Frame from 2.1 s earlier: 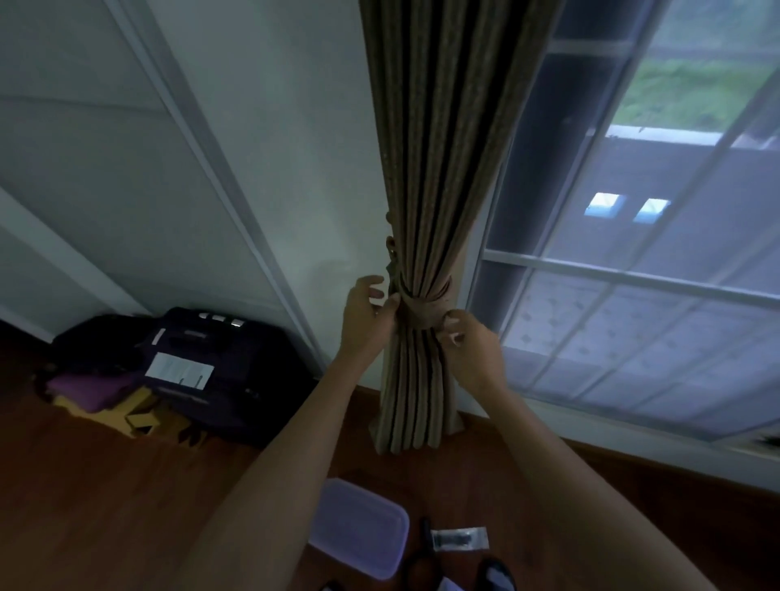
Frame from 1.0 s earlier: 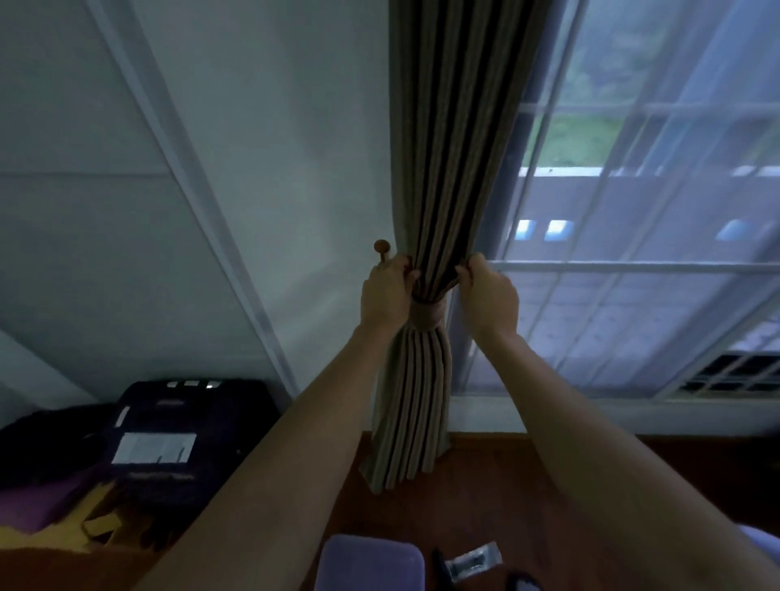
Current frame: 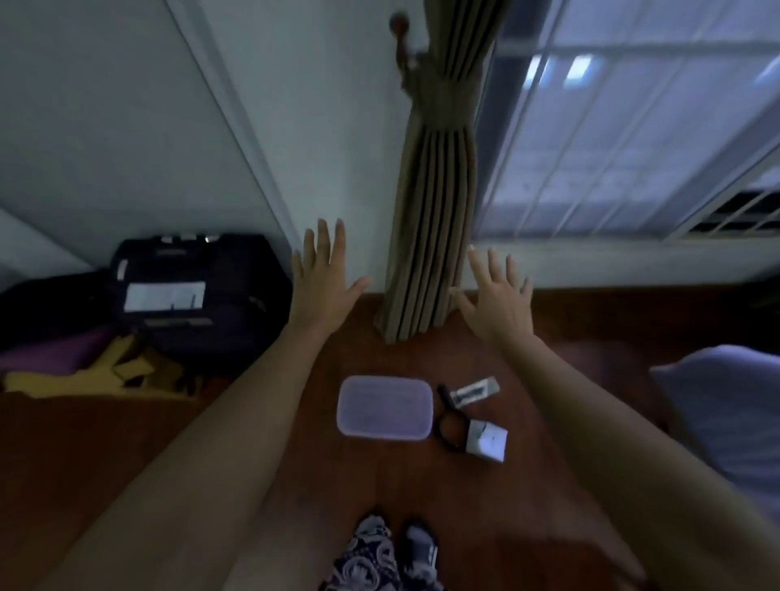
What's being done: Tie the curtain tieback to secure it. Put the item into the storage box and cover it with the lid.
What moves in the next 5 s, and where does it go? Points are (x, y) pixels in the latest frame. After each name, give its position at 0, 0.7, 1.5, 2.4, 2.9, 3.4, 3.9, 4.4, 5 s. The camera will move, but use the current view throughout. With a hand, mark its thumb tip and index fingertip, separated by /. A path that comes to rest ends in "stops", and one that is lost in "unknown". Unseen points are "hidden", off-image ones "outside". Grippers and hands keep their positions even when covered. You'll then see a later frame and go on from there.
translucent plastic lid: (385, 407) (385, 407) (391, 415) (290, 441) (296, 444) (303, 447) stops
small white cardboard box: (486, 440) (486, 440) (486, 440) (486, 440) (486, 440) (486, 440) (486, 440) (479, 415) (375, 407)
left hand: (369, 272)/(335, 220) (354, 397)/(335, 379) (352, 404)/(342, 394) (251, 475)/(241, 480) unknown
right hand: (454, 288)/(475, 247) (416, 405)/(428, 388) (428, 404)/(437, 394) (310, 409)/(312, 394) unknown

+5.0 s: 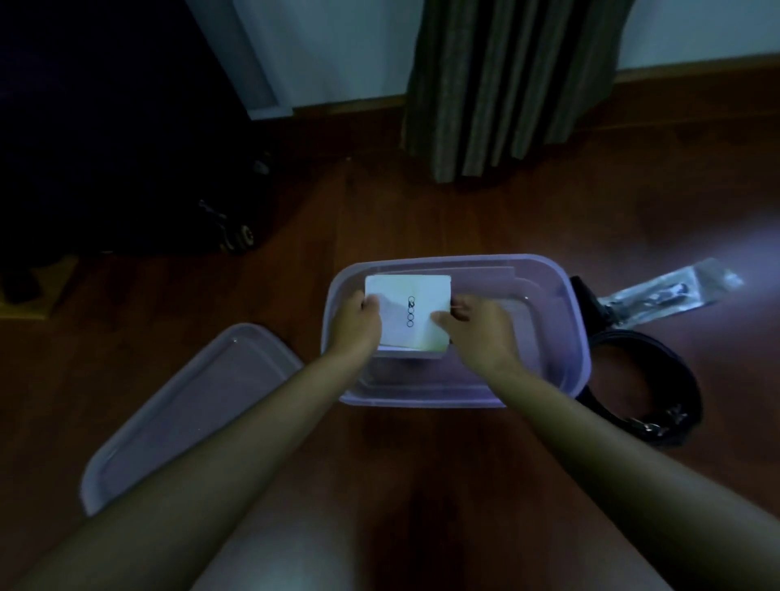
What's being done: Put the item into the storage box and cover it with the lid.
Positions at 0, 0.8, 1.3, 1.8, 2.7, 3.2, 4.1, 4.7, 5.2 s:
small white cardboard box: (408, 314) (383, 314) stops
coiled black belt: (639, 386) (639, 386) (634, 391) (692, 350) (475, 335) stops
small black oblong device: (589, 303) (589, 303) (589, 303) (589, 303) (589, 303) (589, 303) (534, 253) (479, 334) (466, 332)
clear plastic packet with a tool: (668, 292) (668, 292) (668, 292) (668, 292) (668, 292) (668, 292) (691, 272) (548, 311) (524, 305)
left hand: (371, 293)/(381, 296) (397, 307)/(366, 251) (626, 333)/(636, 316) (654, 293)/(658, 273) (445, 315)/(436, 296) (587, 285)/(615, 262) (556, 265)/(527, 245) (475, 333)/(454, 309) (430, 308)/(428, 288)
right hand: (438, 312)/(437, 312) (483, 302)/(480, 267) (656, 401)/(720, 397) (729, 371)/(742, 351) (516, 334)/(529, 317) (644, 285)/(662, 273) (697, 257)/(714, 252) (561, 319)/(562, 300) (557, 321)/(548, 297)

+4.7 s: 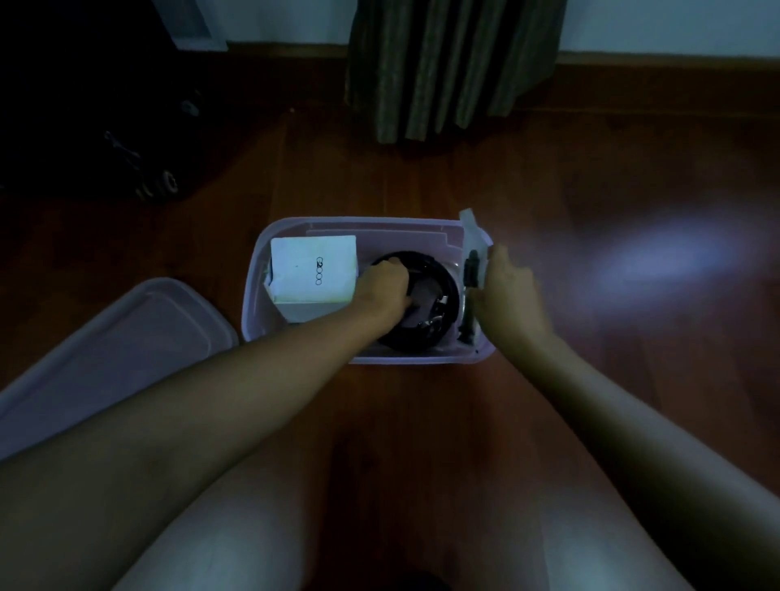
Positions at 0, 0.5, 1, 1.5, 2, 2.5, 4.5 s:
translucent plastic lid: (116, 359) (116, 359) (116, 359) (116, 359) (102, 394) (319, 235) (285, 187)
translucent plastic storage box: (369, 290) (369, 290) (369, 290) (369, 290) (369, 290) (369, 290) (293, 207)
clear plastic packet with a tool: (472, 275) (453, 270) (458, 312) stops
left hand: (406, 297)/(388, 273) (359, 267)/(360, 247) (296, 286)/(269, 240) (46, 360)/outside unknown
right hand: (484, 285)/(487, 266) (482, 288)/(476, 265) (469, 276)/(491, 237) (160, 289)/(160, 229) (121, 325)/(167, 275) (376, 217)/(435, 183) (350, 246)/(372, 200)

